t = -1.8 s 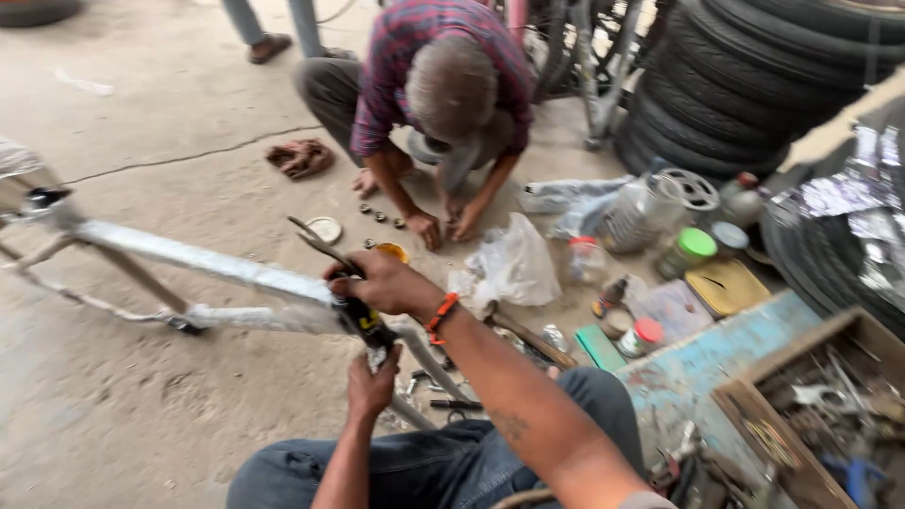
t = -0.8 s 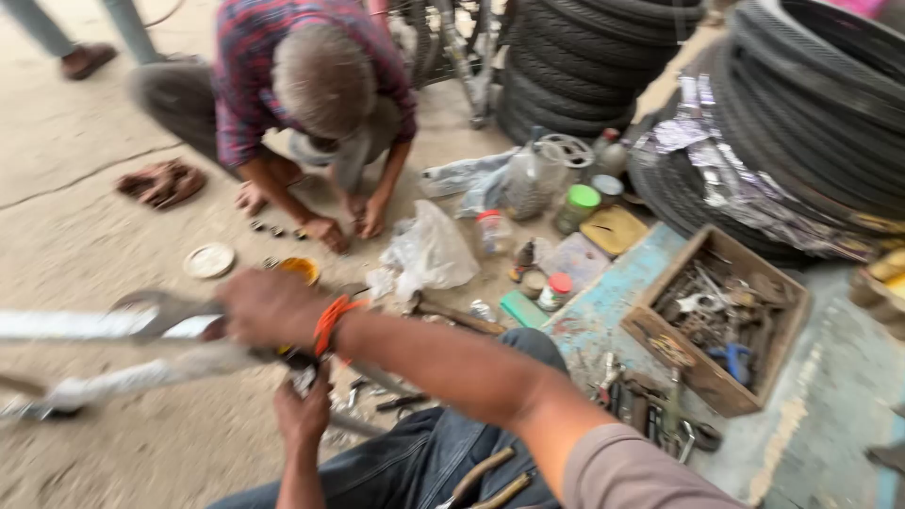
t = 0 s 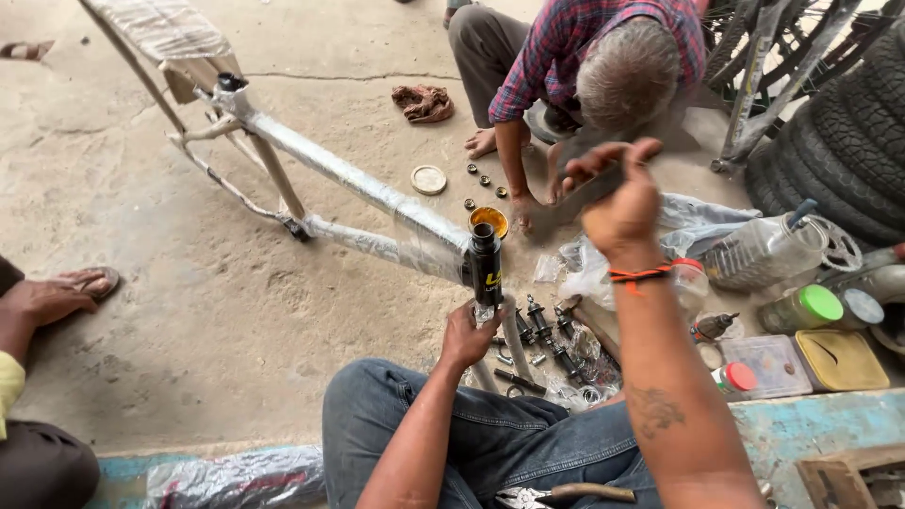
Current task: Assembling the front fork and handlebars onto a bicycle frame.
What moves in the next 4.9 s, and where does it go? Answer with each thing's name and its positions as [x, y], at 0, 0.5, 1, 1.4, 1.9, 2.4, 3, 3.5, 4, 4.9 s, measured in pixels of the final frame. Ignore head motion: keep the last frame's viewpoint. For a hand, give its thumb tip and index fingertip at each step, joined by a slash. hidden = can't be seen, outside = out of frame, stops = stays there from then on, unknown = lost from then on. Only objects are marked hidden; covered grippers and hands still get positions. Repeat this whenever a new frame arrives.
flat double-ended steel spanner: [587, 195] [544, 202] [526, 196] [525, 194] [525, 194] [521, 193] [526, 191] [538, 197] [540, 198] [357, 230]
wrapped front fork: [498, 353] [498, 353] [498, 352] [499, 350] [498, 351] [498, 351] [497, 352] [496, 351] [495, 351] [486, 377]
right hand: [620, 148]/[590, 164] [572, 161]/[552, 181] [544, 155]/[526, 175] [540, 152]/[524, 176] [537, 151]/[523, 172] [534, 151]/[519, 171] [541, 149]/[527, 166] [561, 162]/[542, 182] [565, 162]/[545, 179] [384, 240]/[361, 222]

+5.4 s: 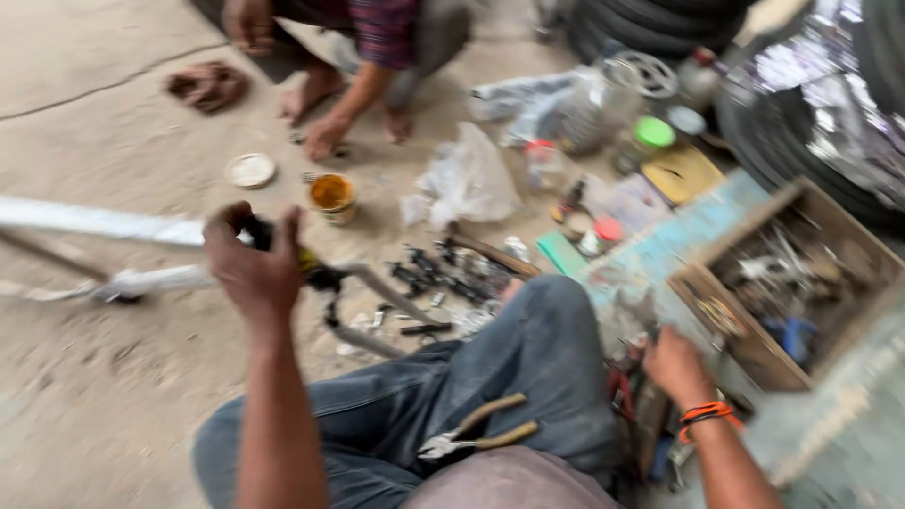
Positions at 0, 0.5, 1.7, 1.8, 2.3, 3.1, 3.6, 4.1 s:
flat double-ended steel spanner: [649, 336] [653, 382] stops
plastic-wrapped bicycle frame: [78, 221] [13, 217] outside outside outside [262, 283] [243, 291] [128, 261]
wrapped front fork: [361, 308] [347, 297] [287, 298] [280, 296] [287, 308] [356, 334] [341, 337] [346, 344]
black threaded headset nut: [254, 229] [173, 200] [141, 244] [132, 244] [180, 252] stops
left hand: [296, 214]/[244, 214] [191, 166]/[160, 182] [160, 203]/[127, 228] [141, 213]/[114, 230] [181, 281]/[135, 270] [321, 284]/[290, 285] [319, 299]/[290, 300] [322, 307]/[305, 309]
right hand: [640, 339]/[659, 335] [416, 309]/[430, 251] [286, 300]/[250, 252] [285, 304]/[252, 256] [284, 316]/[250, 263] [685, 373]/[702, 381] [632, 407]/[656, 391] [608, 443]/[598, 429]

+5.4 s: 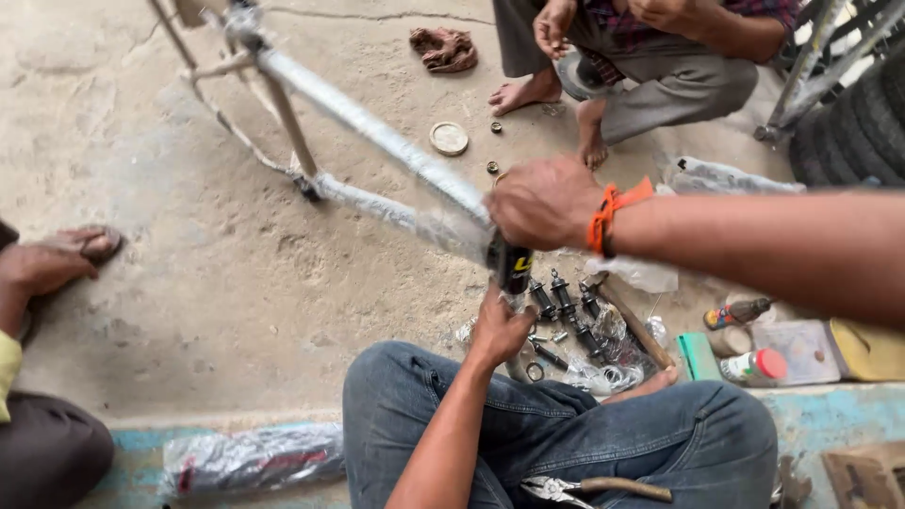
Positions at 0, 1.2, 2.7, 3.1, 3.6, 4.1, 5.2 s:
wrapped front fork: [515, 332] [522, 309] [519, 337] [522, 354] [527, 314] [529, 315] [521, 331]
maroon checked cloth: hidden hidden [563, 242] [579, 355] stops
left hand: [532, 308]/[503, 273] [539, 317]/[517, 278] [534, 317]/[516, 269] [533, 315]/[507, 274] [537, 312]/[516, 269] [544, 317]/[516, 273] [535, 312]/[522, 279]
right hand: [483, 221]/[518, 220] [502, 237]/[527, 211] [549, 213]/[568, 202] [539, 262]/[538, 202] [504, 229]/[536, 199] [497, 229]/[546, 220] [499, 234]/[530, 206]

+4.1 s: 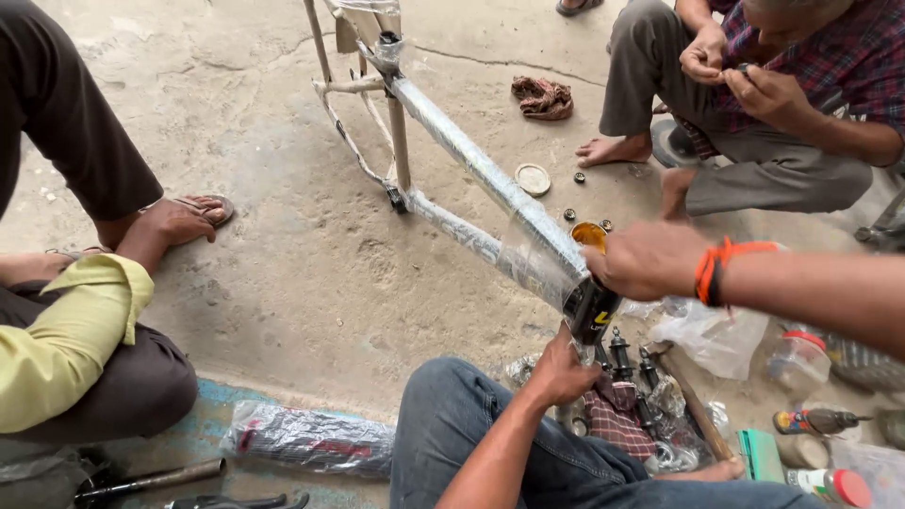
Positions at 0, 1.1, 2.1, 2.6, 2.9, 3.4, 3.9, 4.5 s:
wrapped front fork: [583, 361] [570, 375] [577, 393] stops
left hand: [599, 366]/[577, 316] [589, 359]/[581, 323] [596, 365]/[585, 327] [596, 363]/[586, 323] [596, 366]/[586, 334] [593, 365]/[582, 325] [594, 362]/[581, 320] [609, 372]/[583, 329]
right hand: [575, 268]/[624, 270] [577, 274]/[612, 253] [589, 271]/[638, 249] [587, 258]/[627, 261] [580, 273]/[627, 276] [582, 275]/[616, 259] [578, 275]/[619, 271] [580, 281]/[620, 267]

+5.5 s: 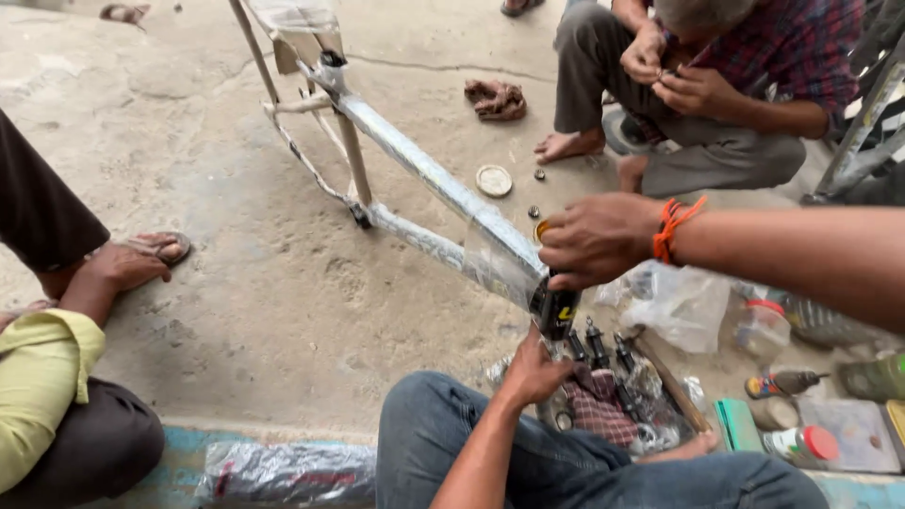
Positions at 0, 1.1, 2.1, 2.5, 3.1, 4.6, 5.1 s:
flat double-ended steel spanner: hidden hidden outside outside [792, 307] [535, 205] [543, 208]
plastic-wrapped bicycle frame: [417, 160] [407, 166] [502, 294] [461, 206] [408, 162] [395, 169] [392, 165]
wrapped front fork: [552, 389] [549, 393] [539, 369] [551, 368] [546, 380] [539, 384] [538, 382]
left hand: [579, 368]/[556, 322] [555, 369]/[551, 341] [537, 334]/[521, 320] [553, 336]/[538, 333] [554, 333]/[541, 319] [539, 343]/[527, 329] [537, 339]/[523, 325]
right hand: [541, 279]/[576, 258] [534, 282]/[570, 281] outside outside [811, 302]/[809, 296] [526, 192]/[512, 194] [539, 194]/[527, 193]

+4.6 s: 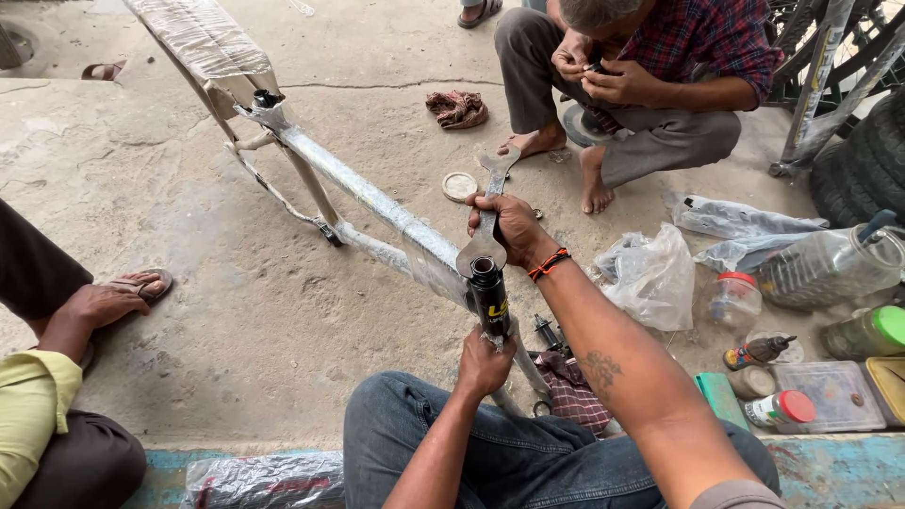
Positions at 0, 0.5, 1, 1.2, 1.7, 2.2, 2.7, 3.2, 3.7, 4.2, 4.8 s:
flat double-ended steel spanner: [491, 209] [499, 211] [495, 208] [502, 208] [548, 249] [509, 236] [477, 225] [510, 350] [452, 189] [572, 294] [585, 281]
plastic-wrapped bicycle frame: [361, 191] [358, 187] [359, 188] [358, 187] [354, 185] [344, 180] [351, 189] [351, 182] [345, 185] [347, 192] [350, 185]
wrapped front fork: [519, 379] [518, 377] [519, 377] [518, 376] [516, 374] [511, 379] [512, 382] [494, 386] [509, 381] stops
right hand: [481, 198]/[469, 201] [493, 199]/[483, 199] [488, 199]/[476, 200] [493, 200]/[482, 200] [554, 232]/[550, 231] [387, 247]/[395, 248] [470, 203]/[466, 204] [479, 325]/[487, 306] [429, 193]/[435, 195] [563, 266]/[565, 267] [568, 258]/[568, 260]

